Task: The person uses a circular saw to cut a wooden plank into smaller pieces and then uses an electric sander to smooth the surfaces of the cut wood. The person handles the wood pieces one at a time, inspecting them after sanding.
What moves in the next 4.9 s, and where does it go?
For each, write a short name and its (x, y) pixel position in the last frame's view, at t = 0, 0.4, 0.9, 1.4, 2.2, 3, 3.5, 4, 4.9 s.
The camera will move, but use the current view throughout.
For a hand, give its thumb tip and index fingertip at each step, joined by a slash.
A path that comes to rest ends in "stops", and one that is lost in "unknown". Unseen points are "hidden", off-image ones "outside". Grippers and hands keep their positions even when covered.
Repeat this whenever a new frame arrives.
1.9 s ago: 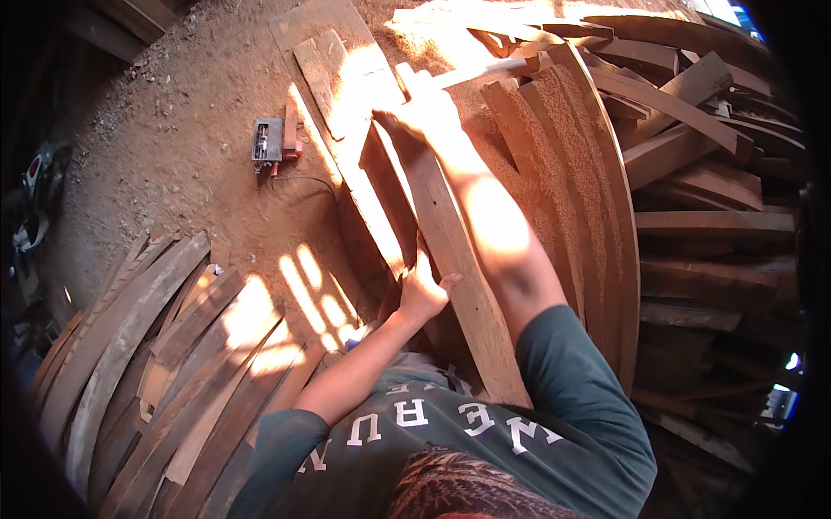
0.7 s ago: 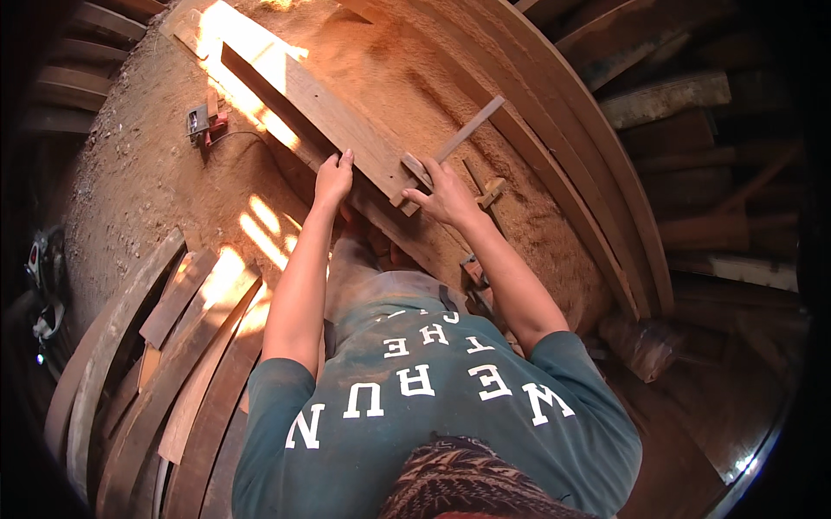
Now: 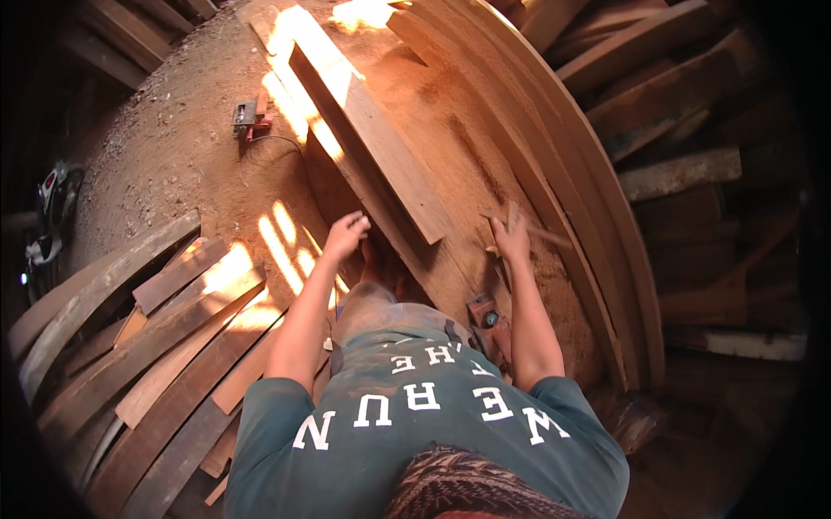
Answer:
curved wooden plank: (370, 136) (372, 125) (340, 155) (372, 137) (369, 135) (367, 115) stops
red and grey circular saw: (251, 119) (251, 119) (251, 119) (251, 119) (251, 119) (251, 119) (251, 119) (247, 121) (217, 170)
left hand: (367, 219)/(363, 214) (384, 242)/(378, 238) (342, 253)/(328, 243) (362, 258)/(338, 242) (360, 276)/(353, 261) (270, 190)/(270, 190) (254, 160)/(263, 162) (253, 147)/(254, 144) (249, 206)/(240, 199)
right hand: (492, 219)/(518, 211) (419, 234)/(448, 192) (362, 261)/(383, 227) (354, 209)/(388, 181) (421, 243)/(437, 202) (267, 91)/(259, 65) (290, 94)/(288, 76) (291, 97)/(290, 81) (251, 192)/(253, 176)

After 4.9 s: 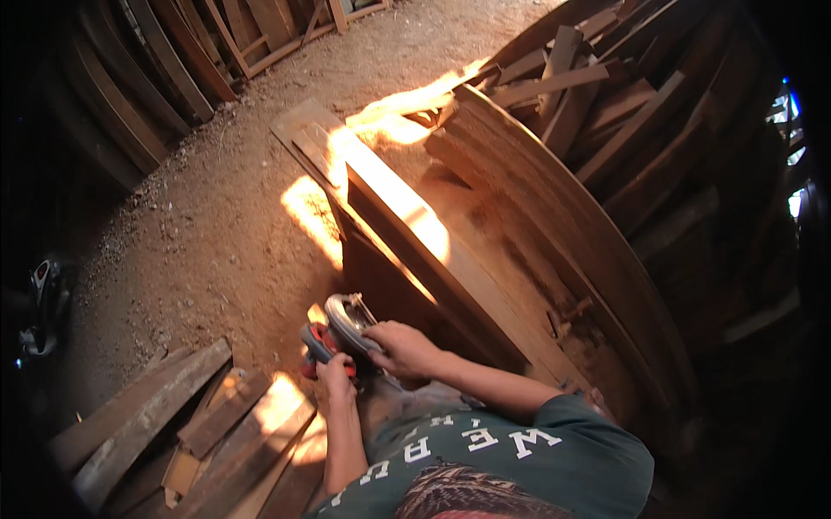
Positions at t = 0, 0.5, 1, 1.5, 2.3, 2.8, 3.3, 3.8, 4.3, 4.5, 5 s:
red and grey circular saw: (338, 335) (425, 417) (452, 438) (506, 445) (533, 474) (558, 448) (555, 440) (551, 435) (552, 418) (557, 424) (573, 414)
reddish electric planer: hidden (575, 400) (572, 399) (591, 409) (591, 409) (591, 409) hidden hidden hidden hidden hidden
left hand: (347, 357)/(333, 350) (411, 417)/(398, 413) (432, 438)/(423, 435) (485, 444)/(469, 439) (465, 473)/(456, 470) (499, 418)/(490, 424) (503, 404)/(495, 415) (514, 406)/(490, 406) (521, 398)/(494, 409) (520, 396)/(496, 411) (523, 390)/(505, 403)
right hand: (376, 352)/(370, 334) (582, 408)/(596, 391) (583, 419)/(586, 409) (557, 423)/(557, 403) (514, 474)/(503, 457) (557, 466)/(548, 448) (568, 450)/(558, 438) (570, 441)/(558, 431) (577, 429)/(567, 421) (574, 436)/(564, 424) (575, 430)/(573, 417)

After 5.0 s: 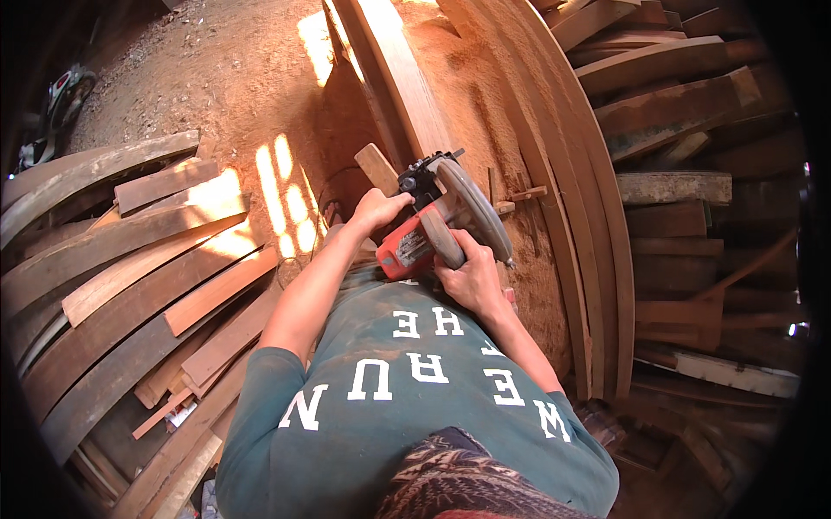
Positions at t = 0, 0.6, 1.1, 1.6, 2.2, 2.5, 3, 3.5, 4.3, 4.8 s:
red and grey circular saw: (439, 221) (447, 211) (436, 201) (433, 202) (434, 198) stops
left hand: (411, 200)/(389, 215) (419, 191)/(399, 199) (412, 180)/(399, 186) (413, 183)/(394, 185) (414, 178)/(403, 179) (413, 177)/(406, 178) (416, 177)/(399, 179) (412, 172)/(400, 178) (412, 168)/(399, 168) (409, 170)/(399, 169)
right hand: (438, 256)/(442, 235) (447, 245)/(451, 224) (437, 229)/(440, 210) (434, 230)/(438, 210) (436, 228)/(439, 209) (437, 227)/(439, 208) (439, 216)/(445, 204) stops

